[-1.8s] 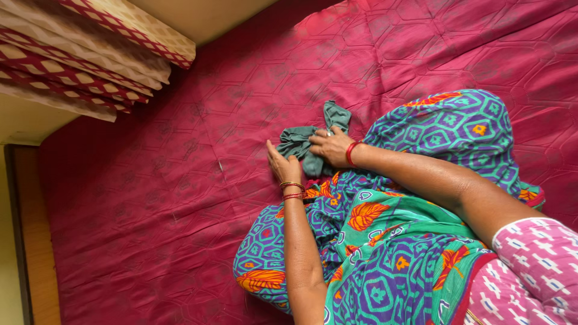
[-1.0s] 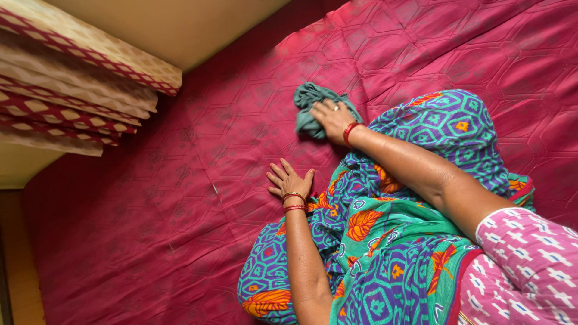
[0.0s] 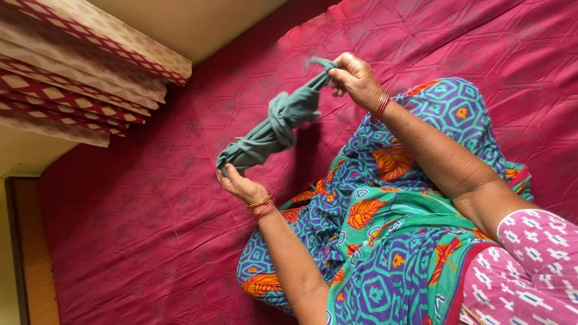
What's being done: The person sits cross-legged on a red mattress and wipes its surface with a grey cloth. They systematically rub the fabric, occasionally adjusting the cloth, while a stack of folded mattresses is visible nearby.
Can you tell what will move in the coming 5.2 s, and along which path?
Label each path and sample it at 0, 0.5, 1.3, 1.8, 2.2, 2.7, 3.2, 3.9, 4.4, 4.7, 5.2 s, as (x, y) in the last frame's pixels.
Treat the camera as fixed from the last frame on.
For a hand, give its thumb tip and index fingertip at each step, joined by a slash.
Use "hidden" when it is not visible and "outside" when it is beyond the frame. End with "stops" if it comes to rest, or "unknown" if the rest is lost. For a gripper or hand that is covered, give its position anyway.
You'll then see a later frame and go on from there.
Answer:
grey-green cloth: (275, 125) (276, 154) (294, 146) (283, 81) (301, 123) (296, 118) (290, 133) (273, 127) (290, 103) (306, 140) (277, 154)
left hand: (227, 165)/(226, 158) (259, 159)/(258, 153) (287, 147)/(274, 132) (254, 152)/(243, 145) (272, 146)/(262, 140) (280, 158)/(268, 145) (286, 160)/(259, 150) (278, 143)/(253, 148) (283, 142)/(257, 145) (303, 138)/(269, 137) (294, 165)/(273, 156)
right hand: (332, 72)/(333, 72) (299, 175)/(289, 146) (285, 114)/(273, 119) (278, 130)/(263, 114) (344, 111)/(337, 103) (312, 132)/(305, 115) (293, 153)/(280, 139) (279, 159)/(264, 149) (296, 117)/(290, 98) (331, 131)/(316, 93) (360, 131)/(349, 86)

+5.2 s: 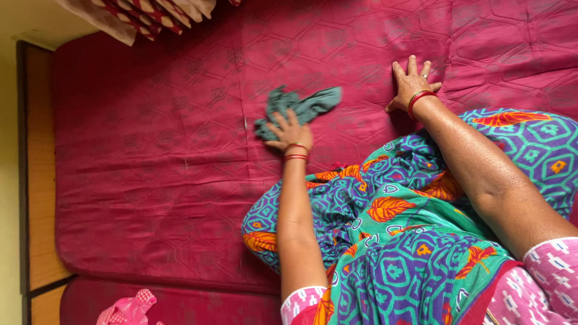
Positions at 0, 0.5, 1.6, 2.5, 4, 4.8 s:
grey-green cloth: (293, 109) (317, 129) (302, 126) (321, 82) (373, 75) (364, 21)
left hand: (306, 126)/(288, 109) (329, 153)/(322, 134) (323, 146)/(317, 125) (319, 145)/(296, 122) (323, 148)/(297, 122) (332, 150)/(308, 118)
right hand: (386, 114)/(394, 62) (388, 112)/(396, 62) (387, 114)/(396, 66) (332, 111)/(327, 90) (361, 89)/(369, 64) (352, 38)/(351, 17)

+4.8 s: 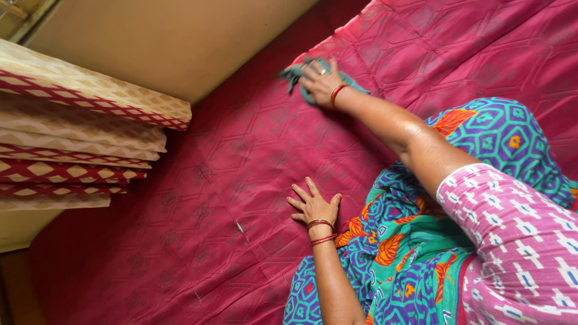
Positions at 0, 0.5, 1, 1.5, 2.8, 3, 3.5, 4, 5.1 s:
grey-green cloth: (314, 79) (295, 98) (346, 48) (376, 94) (350, 155) (341, 168) (302, 187) (290, 182) (278, 218)
left hand: (340, 195)/(305, 177) (342, 195)/(306, 175) (342, 195)/(306, 175) (334, 195)/(301, 176) (338, 208)/(305, 182) (330, 199)/(301, 174) (285, 195)/(277, 191) (307, 193)/(293, 177) (299, 219)/(273, 216)
right hand: (311, 96)/(302, 81) (272, 123)/(262, 107) (339, 58)/(338, 34) (370, 91)/(390, 79) (332, 180)/(310, 161) (365, 145)/(361, 128) (327, 172)/(324, 153) (346, 147)/(333, 117) (345, 153)/(332, 117)

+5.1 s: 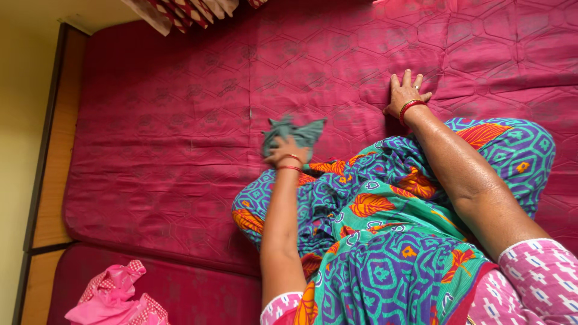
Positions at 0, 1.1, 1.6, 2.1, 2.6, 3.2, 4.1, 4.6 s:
grey-green cloth: (291, 137) (318, 138) (348, 76) (327, 76) (279, 81) (283, 42) (304, 14) (327, 78)
left hand: (308, 149)/(287, 135) (296, 139)/(287, 119) (302, 133)/(287, 109) (303, 136)/(289, 112) (311, 145)/(296, 118) (318, 156)/(303, 121) (318, 155)/(304, 119) (310, 152)/(298, 116)
right hand: (384, 114)/(394, 74) (311, 164)/(299, 162) (356, 78)/(351, 63) (332, 103)/(328, 77) (297, 106)/(279, 89) (290, 60)/(283, 44) (303, 38)/(306, 10) (329, 106)/(325, 85)

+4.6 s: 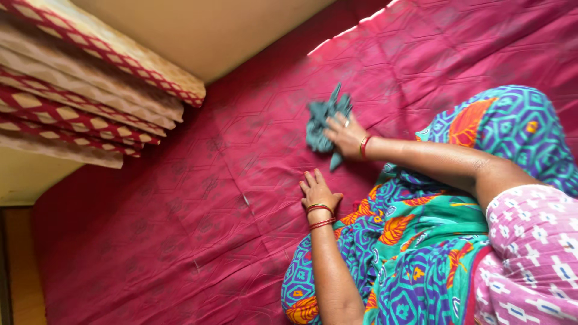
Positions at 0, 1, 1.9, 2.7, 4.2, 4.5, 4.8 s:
grey-green cloth: (326, 124) (368, 91) (363, 93) (392, 80) (401, 47) (363, 41) (359, 25)
left hand: (342, 197)/(315, 169) (334, 200)/(311, 171) (326, 200)/(301, 175) (427, 115)/(412, 83) (415, 122)/(377, 103) stops
right hand: (337, 147)/(326, 130) (362, 115)/(366, 88) (357, 123)/(350, 104) (433, 56)/(439, 39) (392, 98)/(376, 74) (374, 60)/(361, 55) (348, 51)/(337, 42)

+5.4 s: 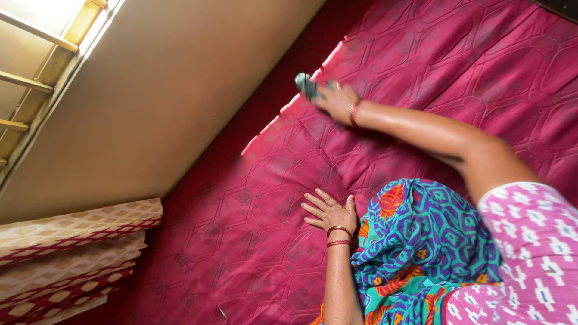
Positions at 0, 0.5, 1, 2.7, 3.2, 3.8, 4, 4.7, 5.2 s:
grey-green cloth: (312, 88) (296, 103) (381, 18) (441, 15) (350, 160) (472, 60) (362, 139) (500, 57) (348, 170)
right hand: (325, 107)/(314, 103) (314, 111)/(309, 110) (388, 46)/(378, 33) (460, 36)/(459, 14) (371, 178)/(357, 176) (467, 91)/(460, 88) (370, 167)/(360, 162) (491, 92)/(494, 78) (379, 175)/(365, 149)

